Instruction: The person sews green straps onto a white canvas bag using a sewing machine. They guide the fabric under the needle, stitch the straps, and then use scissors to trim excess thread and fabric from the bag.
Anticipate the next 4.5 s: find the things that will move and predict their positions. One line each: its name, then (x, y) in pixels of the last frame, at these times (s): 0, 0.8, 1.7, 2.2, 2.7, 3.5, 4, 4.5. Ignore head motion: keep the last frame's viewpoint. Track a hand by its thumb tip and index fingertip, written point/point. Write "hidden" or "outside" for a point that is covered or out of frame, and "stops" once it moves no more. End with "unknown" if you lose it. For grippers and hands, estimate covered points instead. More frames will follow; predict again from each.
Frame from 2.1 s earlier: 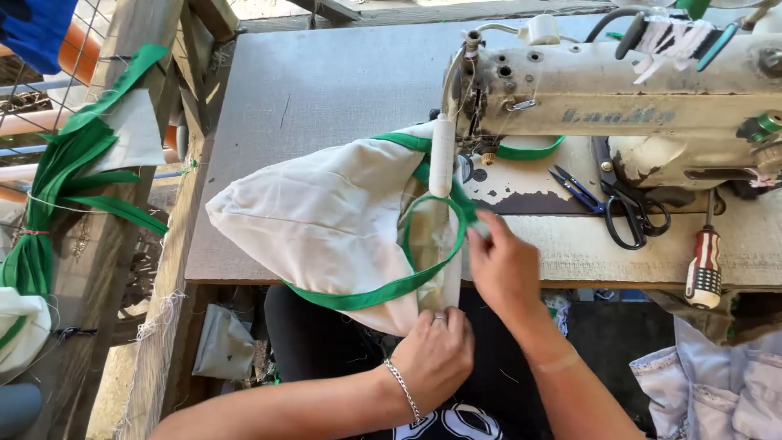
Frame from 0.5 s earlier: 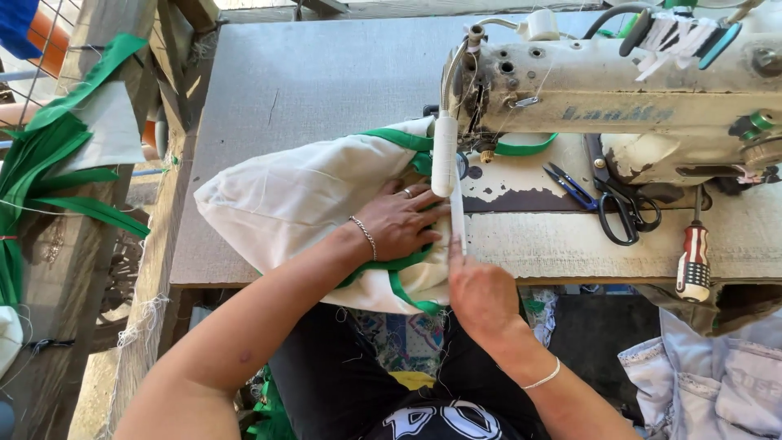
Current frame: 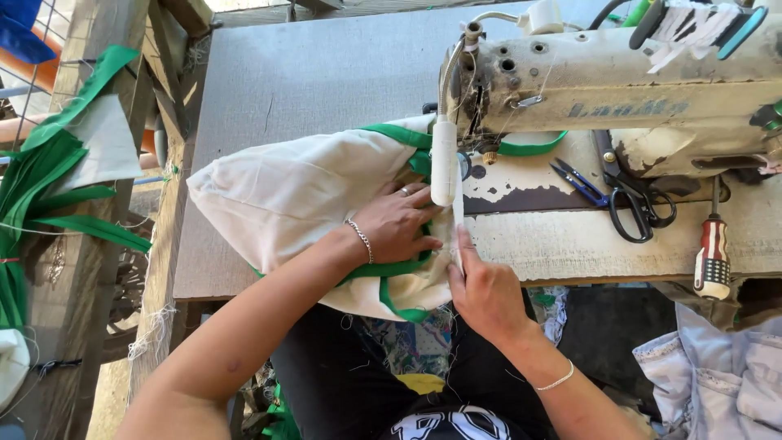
white canvas bag with green straps: (336, 214) (337, 212) (336, 214) (335, 213) (336, 214) (335, 204) (331, 185) (339, 164)
left hand: (442, 248)/(443, 211) (444, 251)/(447, 216) (436, 253)/(443, 220) (446, 246)/(442, 216) (446, 251)/(449, 222) (446, 257)/(442, 221) (440, 230)/(438, 204) (431, 203)/(435, 181)
right hand: (454, 265)/(461, 234) (446, 256)/(453, 249) (451, 254)/(448, 254) (461, 260)/(452, 258) (462, 264)/(449, 259) (457, 264)/(449, 258) (453, 237)/(443, 235) (455, 212)/(440, 212)

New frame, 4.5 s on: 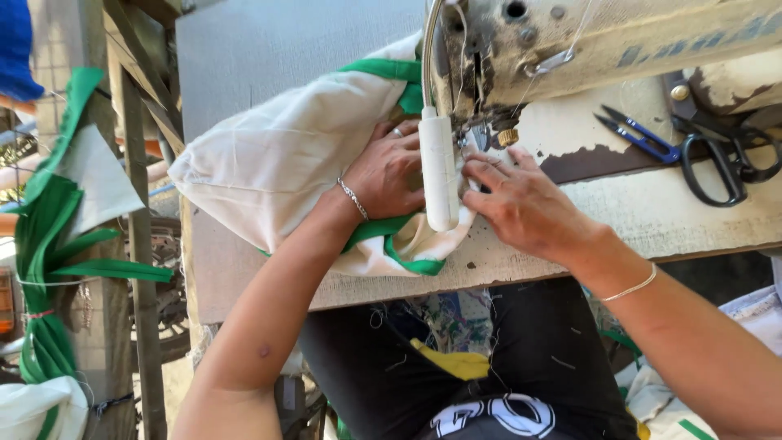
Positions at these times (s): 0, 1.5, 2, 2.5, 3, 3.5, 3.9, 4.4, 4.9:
white canvas bag with green straps: (330, 165) (346, 261) (346, 245) (344, 237) (344, 242) (336, 242) (339, 241) (306, 181) (319, 169)
left hand: (445, 191)/(447, 163) (380, 366)/(378, 326) (414, 212)/(402, 164) (454, 206)/(458, 178) (463, 227)/(460, 198) (459, 248)/(472, 205) (474, 250)/(485, 206) (377, 213)/(396, 181) (472, 195)/(452, 180)
right hand: (474, 199)/(456, 200) (479, 320)/(459, 319) (498, 326)/(482, 326) (489, 246)/(497, 214) (497, 228)/(488, 188) (468, 224)/(482, 192) (464, 220)/(466, 198) (468, 198)/(473, 180) (497, 177)/(483, 178)

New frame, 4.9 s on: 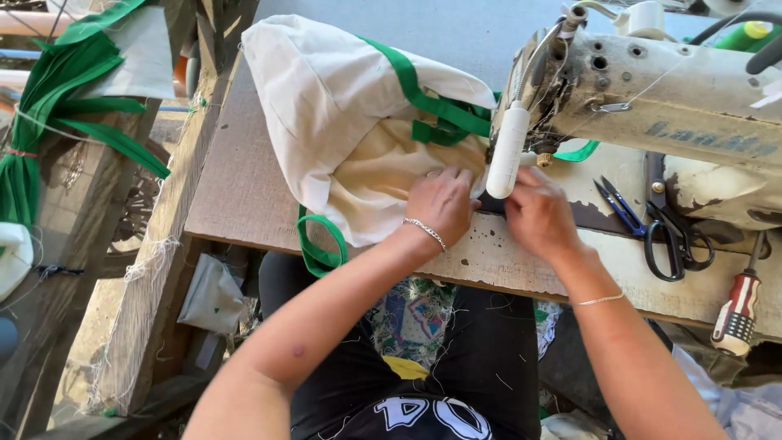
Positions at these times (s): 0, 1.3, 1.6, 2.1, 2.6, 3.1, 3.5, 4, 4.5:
white canvas bag with green straps: (360, 132) (368, 146) (366, 150) (363, 148) (368, 164) (362, 186) (359, 193) (357, 189) (368, 167)
left hand: (478, 205)/(466, 188) (465, 206)/(466, 181) (460, 207)/(455, 206) (470, 211)/(453, 211) (482, 221)/(462, 233) (478, 230)/(486, 205) (481, 237)/(486, 211) (482, 234)/(486, 208) (480, 222)/(485, 193)
right hand: (510, 194)/(497, 192) (482, 181)/(475, 171) (468, 185)/(466, 179) (484, 189)/(477, 182) (476, 226)/(466, 211) (489, 225)/(472, 223) (488, 229)/(473, 228) (486, 225)/(473, 224) (484, 209)/(478, 208)

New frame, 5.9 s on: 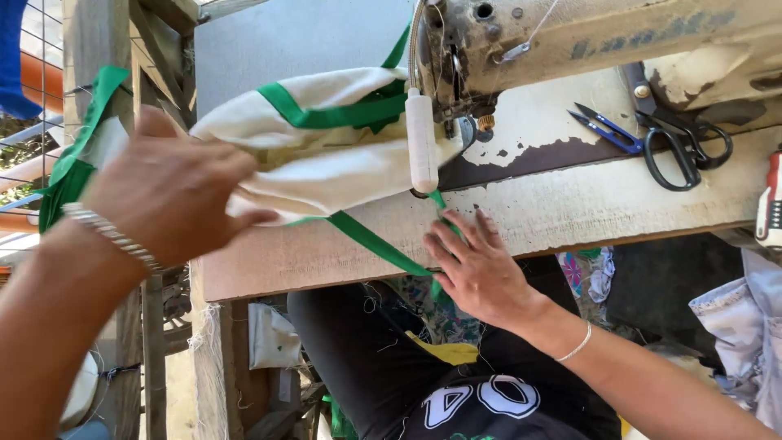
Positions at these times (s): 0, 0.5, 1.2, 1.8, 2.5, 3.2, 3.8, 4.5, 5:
white canvas bag with green straps: (330, 147) (358, 253) (366, 251) (369, 255) (370, 252) (375, 257) (388, 258) (386, 265) (387, 255)
left hand: (275, 228)/(243, 187) (417, 387)/(416, 375) (418, 257)/(428, 235) (467, 240)/(474, 190) (482, 248)/(464, 231) (471, 270)/(441, 224) (328, 277)/(323, 267) (377, 194)/(353, 194) (392, 183)/(383, 176)
right hand: (433, 278)/(424, 239) (548, 162)/(534, 165) (448, 345)/(443, 340) (454, 358)/(455, 359) (458, 365)/(449, 367) (466, 360)/(459, 354) (470, 353)/(454, 348) (468, 364)/(457, 359) (472, 359)/(457, 354)

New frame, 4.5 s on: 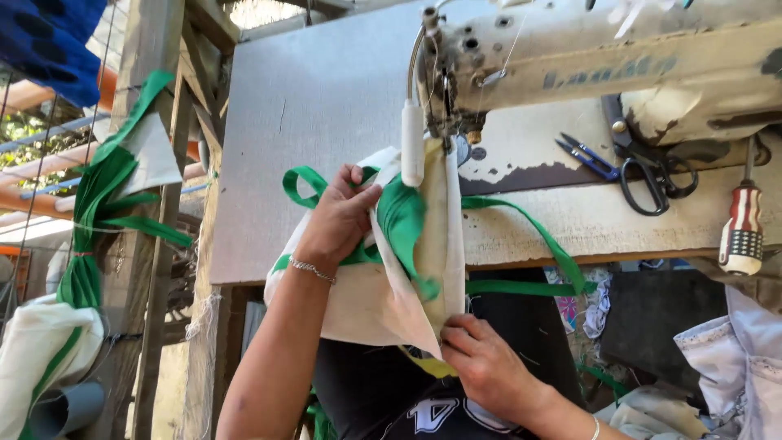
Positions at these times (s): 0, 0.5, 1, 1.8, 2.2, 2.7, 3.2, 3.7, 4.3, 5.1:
white canvas bag with green straps: (379, 251) (381, 242) (372, 245) (367, 251) stops
left hand: (377, 186)/(356, 183) (392, 177)/(384, 170) (424, 240)/(430, 194) (440, 263)/(446, 189) (422, 258)/(437, 200) (435, 189)/(430, 168) (452, 201)/(426, 177) (447, 209)/(426, 156) (429, 193)/(427, 176) (431, 225)/(445, 185)
right hand: (446, 351)/(436, 347) (450, 349)/(437, 342) (445, 353)/(434, 343) (444, 353)/(434, 347) (441, 350)/(434, 346) (439, 348)/(436, 347) (439, 348)/(439, 348) (441, 347)/(434, 345) (446, 346)/(434, 341) (460, 213)/(462, 180)

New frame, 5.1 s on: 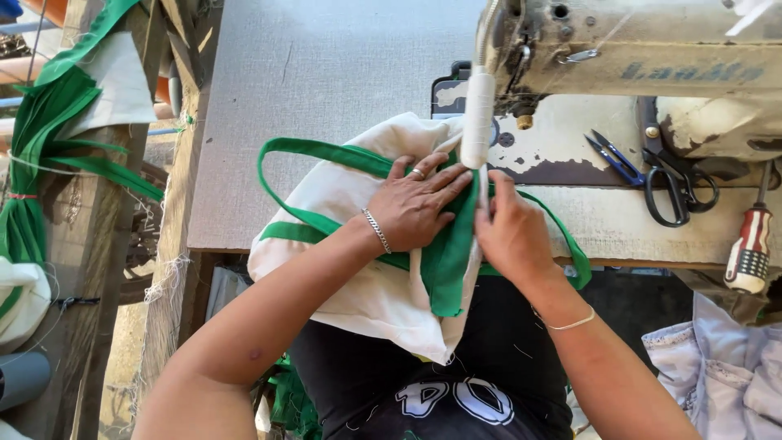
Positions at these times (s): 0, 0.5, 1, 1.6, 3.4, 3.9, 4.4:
white canvas bag with green straps: (373, 232) (376, 236) (375, 231) (377, 228) (384, 196) (372, 186) (370, 182)
left hand: (448, 216)/(468, 176) (448, 216)/(482, 184) (450, 221)/(480, 182) (450, 218)/(472, 188) (469, 170)/(466, 150) (449, 171)/(447, 161) (454, 170)/(454, 153)
right hand: (482, 207)/(489, 173) (482, 214)/(486, 180) (478, 217)/(479, 190) (468, 217)/(467, 204) (546, 181)/(552, 170) unknown

